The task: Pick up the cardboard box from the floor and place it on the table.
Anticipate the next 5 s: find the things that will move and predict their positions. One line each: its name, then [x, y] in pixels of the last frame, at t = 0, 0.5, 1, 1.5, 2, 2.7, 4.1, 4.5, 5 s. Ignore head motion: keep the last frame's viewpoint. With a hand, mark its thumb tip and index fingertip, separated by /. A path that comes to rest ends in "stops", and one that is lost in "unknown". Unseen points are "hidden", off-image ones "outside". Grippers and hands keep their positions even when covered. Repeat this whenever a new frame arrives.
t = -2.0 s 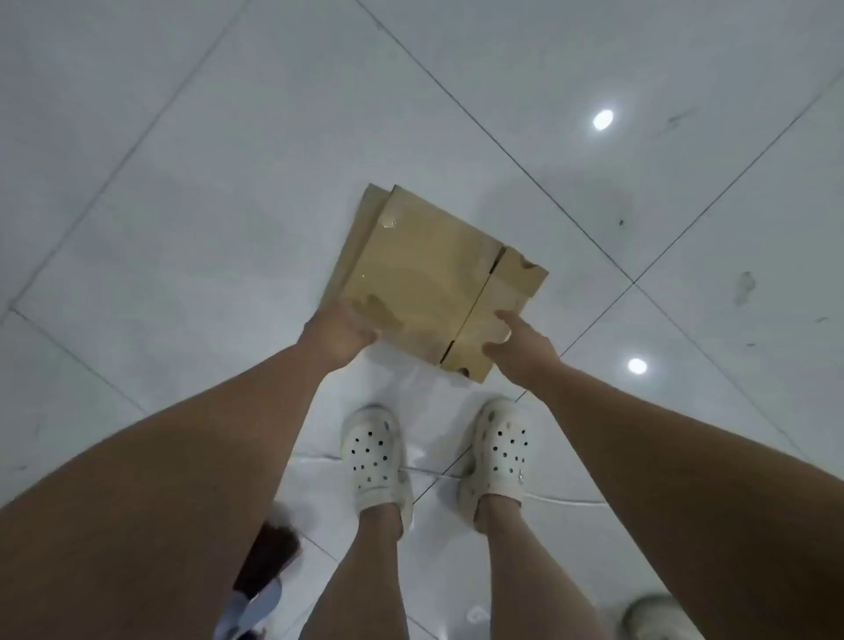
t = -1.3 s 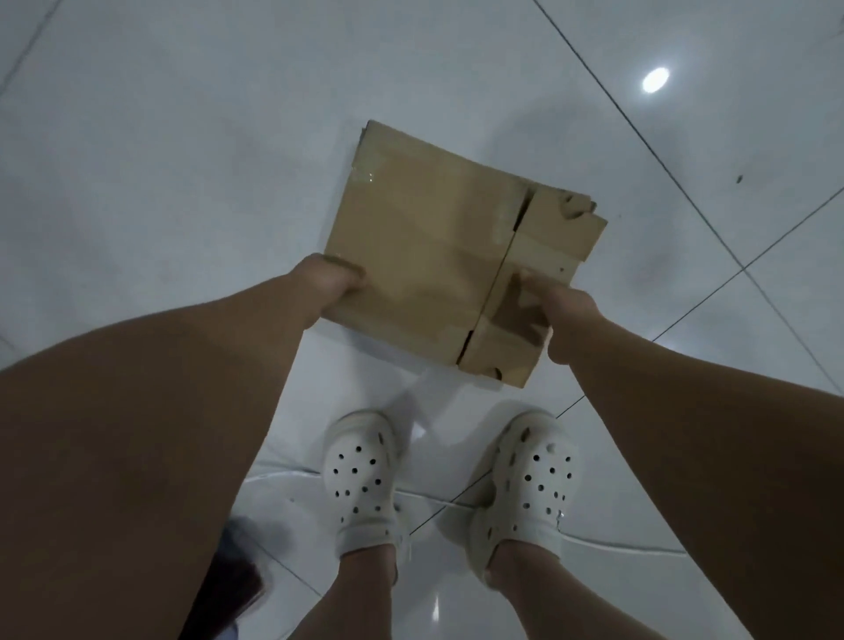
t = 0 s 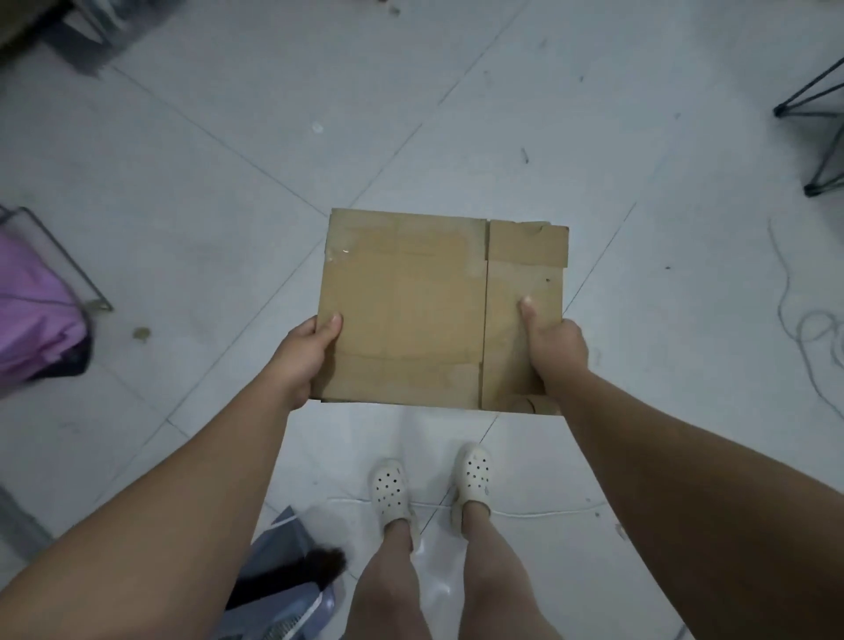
brown cardboard box: [442, 310] [405, 139] outside outside outside outside outside outside outside
stack of flattened cardboard boxes: [442, 314] [404, 145] outside outside outside outside outside outside outside
left hand: [340, 310]/[351, 316] [147, 140]/[187, 136] outside outside outside outside outside outside outside
right hand: [528, 295]/[539, 332] [651, 41]/[624, 171] unknown

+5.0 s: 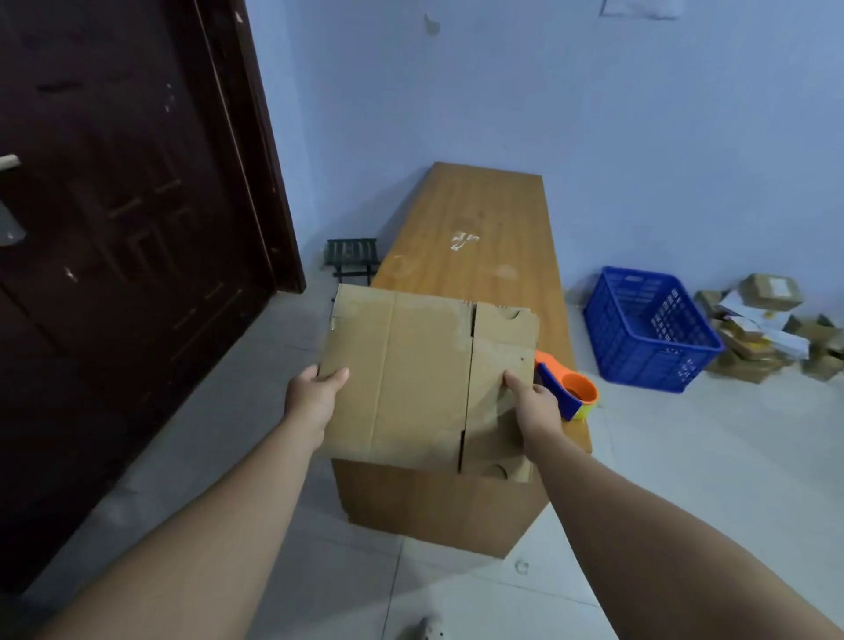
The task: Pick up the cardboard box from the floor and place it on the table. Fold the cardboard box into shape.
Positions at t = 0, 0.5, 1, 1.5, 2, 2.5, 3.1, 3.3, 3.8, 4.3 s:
brown cardboard box: [430, 383] [428, 316] [434, 288] [440, 277] [447, 259] [454, 250] [451, 260] [456, 249] [436, 265] [434, 273]
stack of flattened cardboard boxes: [430, 385] [425, 329] [438, 306] [445, 296] [449, 278] [455, 268] [451, 277] [452, 272] [454, 260] [454, 260]
left hand: [348, 369]/[328, 366] [373, 300]/[353, 303] [386, 269]/[373, 273] [395, 261]/[379, 265] [407, 238]/[393, 245] [424, 236]/[409, 242] [422, 251]/[405, 249] [421, 232]/[410, 237] [394, 226]/[408, 243] [403, 236]/[397, 239]
right hand: [508, 369]/[516, 386] [492, 306]/[501, 326] [486, 278]/[499, 302] [489, 272]/[501, 288] [494, 258]/[499, 267] [483, 248]/[503, 256] [475, 260]/[500, 267] [498, 243]/[506, 261] [486, 246]/[475, 260] [484, 242]/[470, 259]

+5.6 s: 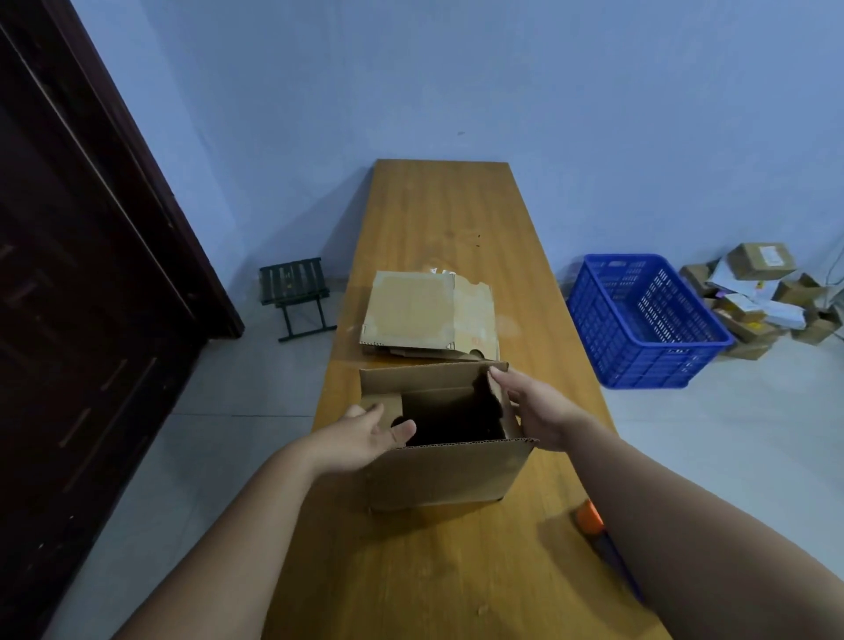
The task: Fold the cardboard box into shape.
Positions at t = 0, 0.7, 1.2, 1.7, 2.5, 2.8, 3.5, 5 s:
brown cardboard box: [442, 438] [439, 450] [441, 458] [437, 458] [436, 417] [437, 422] [451, 468] [451, 485]
left hand: [419, 425]/[386, 398] [379, 430]/[365, 401] [384, 430]/[352, 394] [381, 435]/[361, 384] [372, 416]/[374, 429] [383, 421]/[376, 417] [422, 555]/[382, 497] [429, 480]/[394, 433]
right hand: [488, 374]/[480, 377] [501, 402]/[494, 404] [489, 410]/[490, 401] [486, 425]/[490, 419] [482, 404]/[492, 361] [479, 459]/[484, 362] [494, 515]/[515, 471] [478, 428]/[493, 401]

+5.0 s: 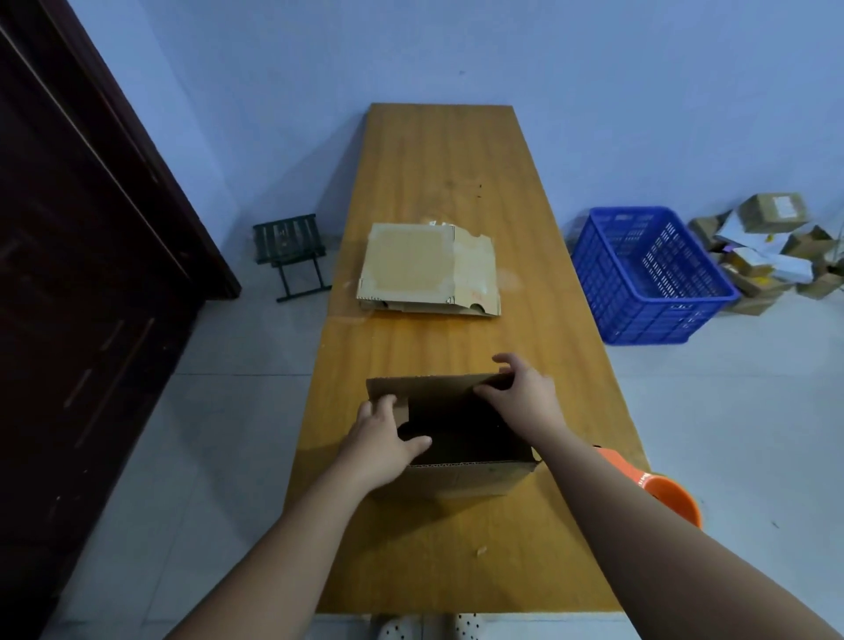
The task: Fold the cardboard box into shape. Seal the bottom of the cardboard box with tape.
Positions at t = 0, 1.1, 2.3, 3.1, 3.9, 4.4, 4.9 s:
brown cardboard box: [451, 435] [444, 437] [483, 434] [554, 415] stops
orange and blue tape dispenser: [655, 491] [655, 491] [644, 492] outside [706, 347] [661, 356] [641, 374]
left hand: [428, 431]/[393, 386] [404, 441]/[378, 383] [470, 457]/[451, 402] [512, 431]/[489, 390] [503, 380]/[494, 359] [425, 322]/[428, 321] [359, 379]/[369, 375]
right hand: [478, 380]/[494, 353] [495, 420]/[520, 372] [594, 488]/[637, 456] [631, 405]/[629, 396] [510, 364]/[514, 384] [523, 395]/[496, 368] [510, 352]/[498, 350]

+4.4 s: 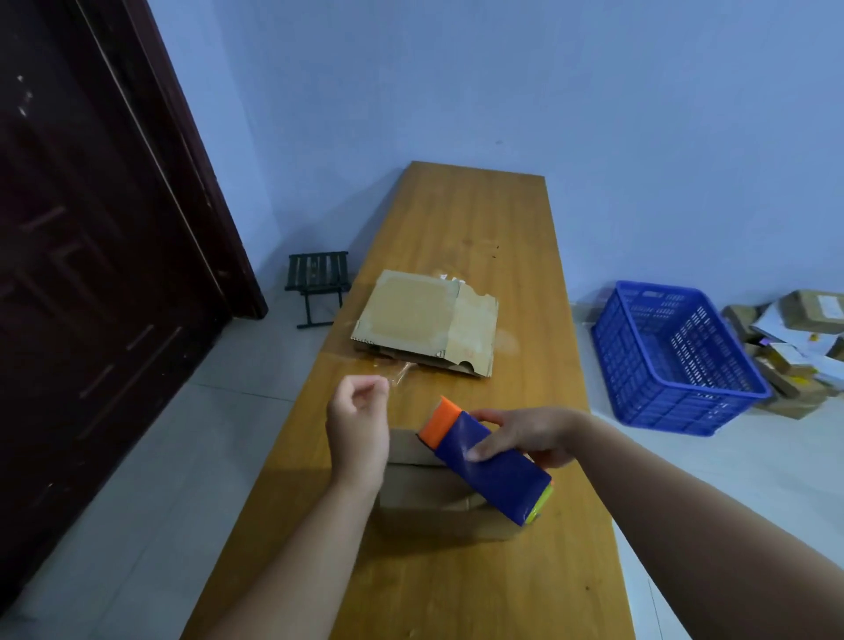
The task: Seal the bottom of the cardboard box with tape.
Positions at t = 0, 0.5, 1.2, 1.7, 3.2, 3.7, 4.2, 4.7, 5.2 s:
brown cardboard box: [442, 491] [442, 491] [442, 491] [442, 491] [442, 491] [462, 493] [471, 504] [476, 505] [472, 490]
orange and blue tape dispenser: [487, 462] [483, 453] [500, 451] [513, 447] [542, 442] [539, 442] stops
left hand: [381, 376]/[385, 375] [313, 422]/[323, 419] [339, 473]/[344, 468] [352, 471]/[356, 464] [364, 483]/[368, 483] [376, 499]/[384, 515] [397, 472]/[379, 453] [392, 447]/[386, 443] [385, 437]/[382, 442]
right hand: [468, 467]/[456, 433] [467, 420]/[461, 415] [509, 466]/[510, 420] [512, 469]/[525, 417] [534, 450]/[545, 429] [538, 449]/[547, 436] [535, 450]/[547, 433] [535, 450]/[545, 432] [529, 452]/[540, 432]

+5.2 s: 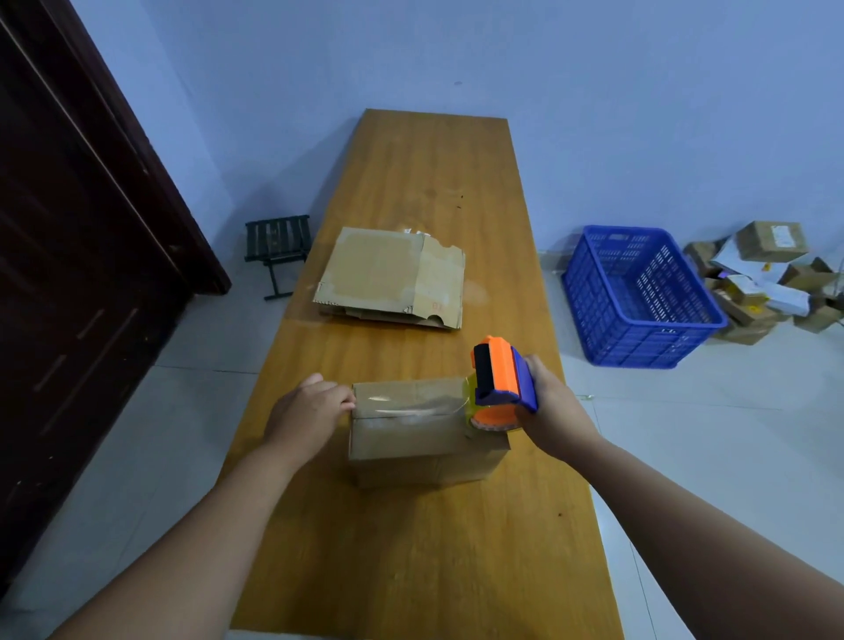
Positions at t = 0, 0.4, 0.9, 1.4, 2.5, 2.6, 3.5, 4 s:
brown cardboard box: [426, 431] [425, 429] [429, 425] [430, 426] [438, 414] [438, 414] [382, 427] [376, 421]
orange and blue tape dispenser: [500, 384] [502, 384] [514, 381] [510, 382] [539, 397] [543, 398] [496, 421] [489, 424]
left hand: [353, 395]/[351, 400] [349, 373]/[355, 366] [409, 386]/[381, 358] [417, 393]/[387, 362] [423, 393]/[394, 356] [420, 396]/[392, 360] [456, 401]/[445, 384] [448, 403]/[442, 382]
right hand: [497, 395]/[507, 374] [498, 396]/[506, 371] [510, 399]/[513, 366] [527, 392]/[527, 365] [549, 405]/[549, 381] [543, 407]/[548, 387] [498, 447]/[504, 405] [494, 441]/[499, 412]

